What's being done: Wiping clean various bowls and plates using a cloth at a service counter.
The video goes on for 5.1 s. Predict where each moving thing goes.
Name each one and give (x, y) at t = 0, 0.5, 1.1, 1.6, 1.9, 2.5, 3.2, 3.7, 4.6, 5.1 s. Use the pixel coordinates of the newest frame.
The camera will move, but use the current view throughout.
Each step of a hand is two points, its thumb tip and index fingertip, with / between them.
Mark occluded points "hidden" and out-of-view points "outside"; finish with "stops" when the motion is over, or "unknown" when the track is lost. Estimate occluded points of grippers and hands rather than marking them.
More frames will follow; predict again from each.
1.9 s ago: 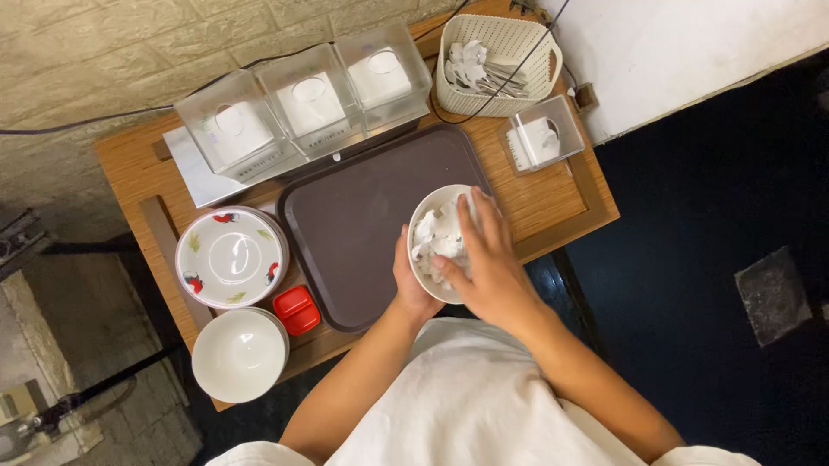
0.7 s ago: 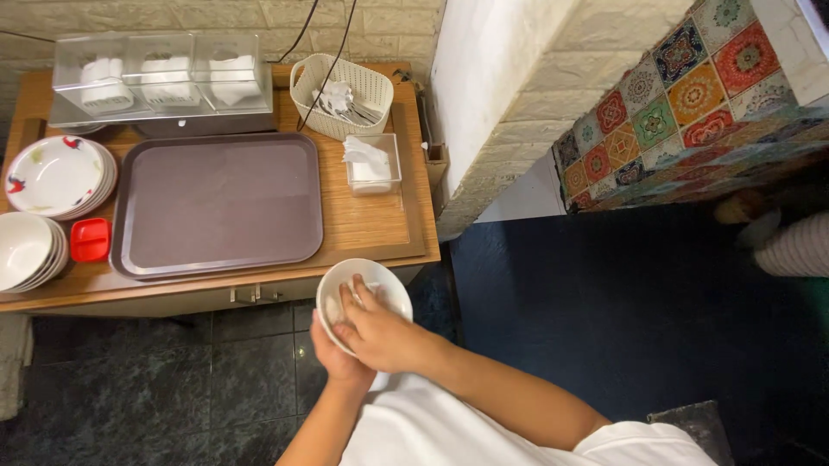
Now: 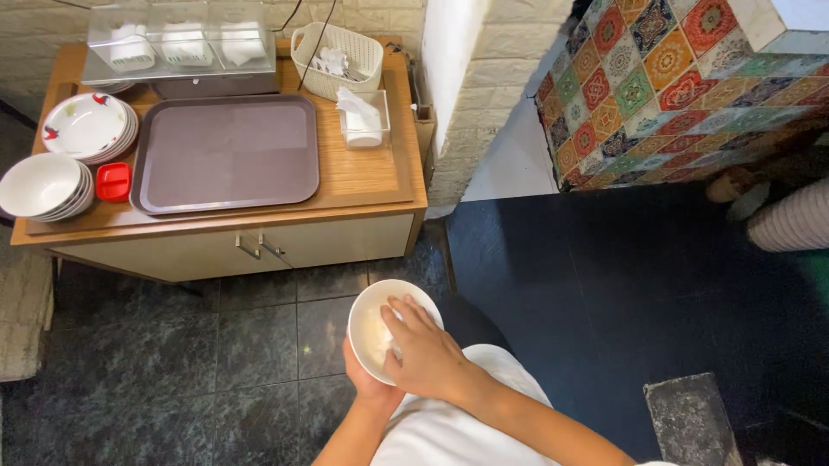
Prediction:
white bowl with rooster print: (394, 330) (489, 331) (562, 400) outside outside outside outside outside outside outside
crumpled white tissue: (386, 339) (483, 331) (609, 436) outside outside outside outside outside outside outside
left hand: (349, 330)/(378, 305) (446, 345)/(467, 318) (550, 457)/(533, 398) outside outside outside outside outside outside outside
right hand: (391, 353)/(387, 306) (491, 358)/(469, 341) (626, 437)/(607, 443) outside outside outside outside outside outside outside

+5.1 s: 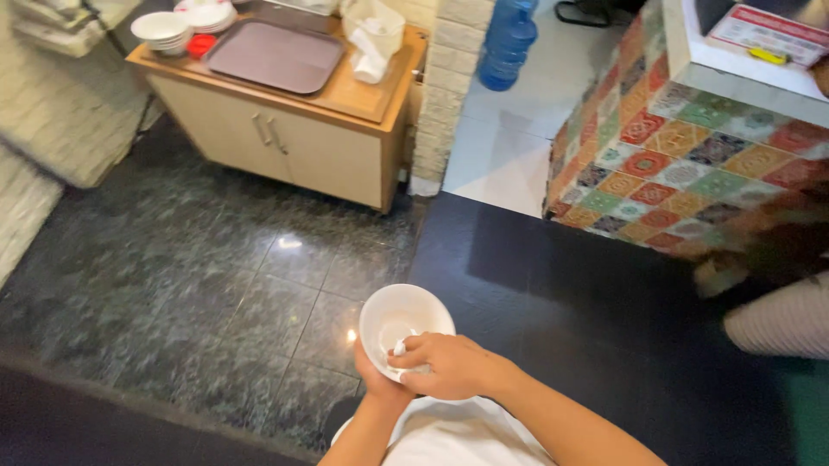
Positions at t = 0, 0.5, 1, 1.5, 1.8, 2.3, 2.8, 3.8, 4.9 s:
white bowl with rooster print: (407, 331) (353, 231) (294, 142) (296, 101) (288, 66) (300, 43) (277, 24) (258, 83) (238, 80)
crumpled white tissue: (400, 352) (333, 236) (295, 138) (300, 91) (336, 39) (345, 40) (270, 45) (237, 13) (208, 9)
left hand: (360, 336)/(400, 316) (312, 228)/(344, 218) (256, 127)/(291, 123) (259, 93)/(290, 87) (244, 51)/(284, 48) (263, 12)/(298, 30) (260, 19)/(270, 8) (268, 66)/(274, 59) (257, 70)/(269, 59)
right hand: (409, 379)/(391, 367) (334, 250)/(325, 244) (293, 148)/(282, 137) (304, 87)/(301, 86) (341, 34)/(343, 30) (337, 37)/(350, 37) (276, 58)/(267, 42) (236, 10)/(238, 10) (204, 19)/(210, 4)

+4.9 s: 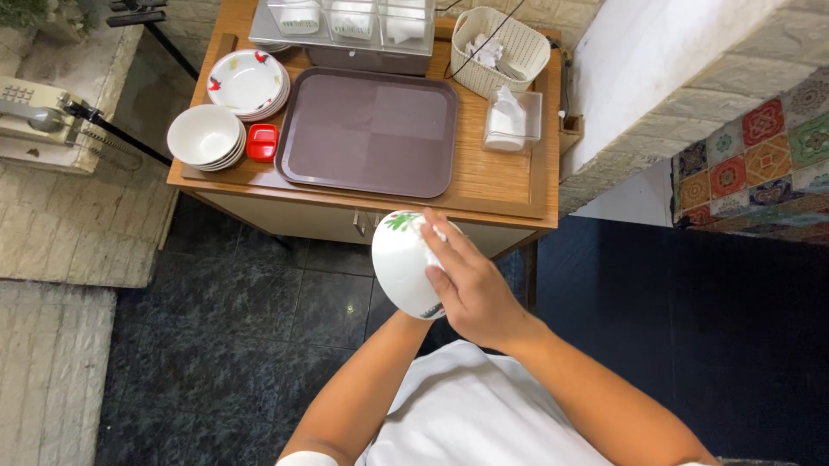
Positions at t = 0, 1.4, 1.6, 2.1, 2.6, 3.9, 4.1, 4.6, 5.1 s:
white bowl with rooster print: (414, 263) (431, 261) (402, 252) (405, 251) (414, 253) (589, 303) (610, 307) (629, 314) (693, 406)
crumpled white tissue: (429, 239) (378, 277) (458, 261) (457, 245) (481, 216) (622, 241) (673, 251) (730, 324) outside
left hand: (443, 246)/(444, 214) (456, 238)/(467, 254) (443, 234)/(459, 250) (424, 234)/(446, 224) (424, 234)/(443, 221) (634, 304)/(623, 258) (657, 295)/(642, 254) (657, 301)/(677, 296) (694, 386)/(725, 376)
right hand: (431, 264)/(426, 226) (401, 312)/(391, 294) (456, 271)/(458, 241) (457, 241)/(440, 221) (475, 222)/(478, 187) (630, 258)/(609, 247) (675, 270)/(654, 260) (722, 369)/(724, 360) outside/(823, 374)

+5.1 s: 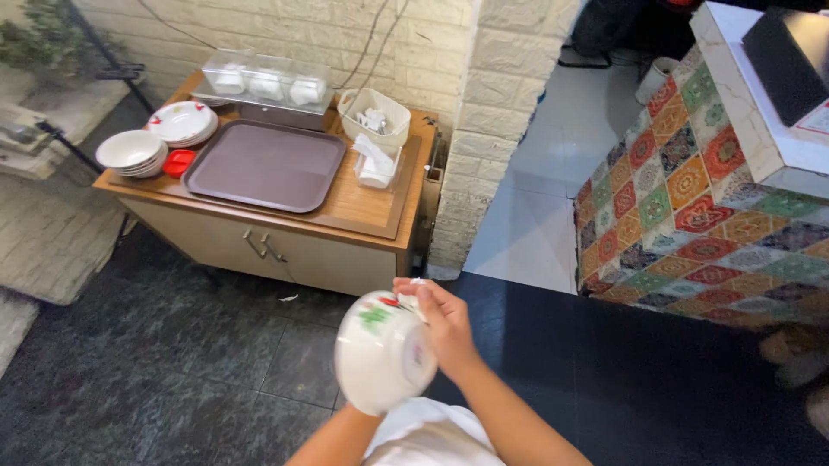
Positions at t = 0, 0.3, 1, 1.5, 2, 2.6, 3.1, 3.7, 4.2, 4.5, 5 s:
white bowl with rooster print: (385, 352) (437, 408) (456, 432) (437, 410) (517, 328) (543, 279) (553, 275) (548, 257) (546, 270) (545, 276) (545, 277)
crumpled white tissue: (412, 294) (438, 352) (454, 366) (463, 342) (515, 294) (563, 251) (550, 222) (565, 224) (559, 218) (551, 221) (537, 217)
left hand: (393, 338)/(411, 327) (420, 382)/(436, 365) (472, 413)/(463, 382) (437, 364)/(437, 344) (530, 286)/(502, 275) (528, 237)/(539, 236) (540, 255)/(546, 269) (548, 254)/(543, 251) (550, 261)/(544, 266) (545, 264)/(543, 271) (554, 275)/(542, 275)
right hand: (420, 291)/(404, 287) (425, 360)/(415, 357) (452, 385)/(440, 378) (480, 342)/(450, 338) (533, 281)/(508, 277) (572, 248)/(555, 239) (556, 230)/(540, 223) (569, 217)/(551, 215) (556, 226)/(541, 230) (549, 232)/(536, 235) (536, 236)/(522, 235)

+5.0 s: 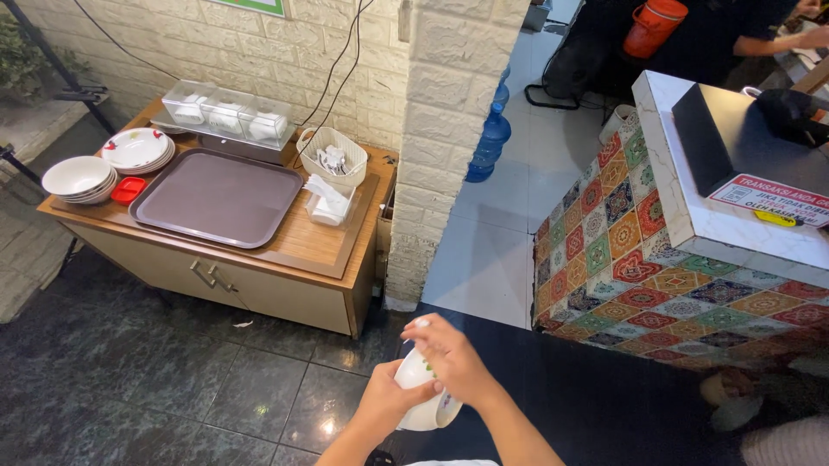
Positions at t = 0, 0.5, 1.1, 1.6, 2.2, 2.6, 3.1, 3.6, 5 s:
white bowl with rooster print: (426, 391) (415, 350) (435, 383) (436, 373) (428, 408) (372, 425) outside (58, 430) (12, 191)
crumpled white tissue: (421, 325) (433, 321) (447, 317) (453, 308) (458, 348) (351, 365) (141, 390) (92, 359) hidden
left hand: (438, 387)/(433, 381) (400, 352)/(409, 346) (442, 381)/(440, 368) (444, 393)/(435, 384) (413, 390)/(431, 390) (392, 422)/(383, 420) outside outside/(48, 442) (26, 190)/(31, 188)
right hand: (416, 348)/(403, 344) (453, 317)/(438, 310) (445, 328)/(431, 329) (451, 322)/(438, 325) (464, 353)/(452, 359) (355, 386)/(354, 386) (154, 404)/(147, 417) (101, 354)/(92, 368) outside/(3, 172)

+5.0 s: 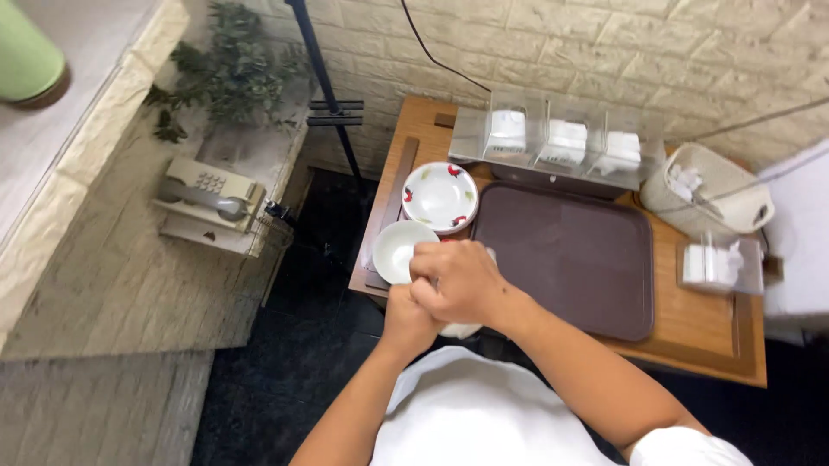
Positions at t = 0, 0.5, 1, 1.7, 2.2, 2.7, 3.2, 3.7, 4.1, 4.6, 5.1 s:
white bowl with rooster print: (457, 321) (453, 222) (445, 274) (444, 257) (426, 259) (429, 262) (559, 278) (651, 294) (684, 299) stops
crumpled white tissue: hidden hidden (511, 267) hidden hidden (446, 299) (542, 326) (631, 336) (688, 347) (681, 223) (578, 231)
white ceramic bowl: (402, 250) (402, 250) (402, 250) (402, 250) (402, 250) (387, 252) (418, 244) (534, 257) (642, 264) (651, 254) (603, 230)
left hand: (463, 312)/(454, 302) (423, 227)/(423, 229) (438, 318)/(434, 305) (385, 256)/(385, 227) (387, 253)/(379, 249) (384, 248)/(376, 251) (389, 246)/(383, 250) (494, 273)/(498, 248) (600, 270)/(592, 245) (602, 246)/(586, 238) (558, 228)/(544, 215)
right hand: (427, 286)/(431, 288) (509, 206)/(480, 188) (500, 245)/(493, 270) (460, 267)/(459, 270) (444, 268)/(441, 278) (445, 272)/(439, 283) (555, 297)/(546, 301) (652, 319)/(640, 326) (699, 355)/(706, 336) (667, 232)/(684, 211) (585, 243)/(574, 227)

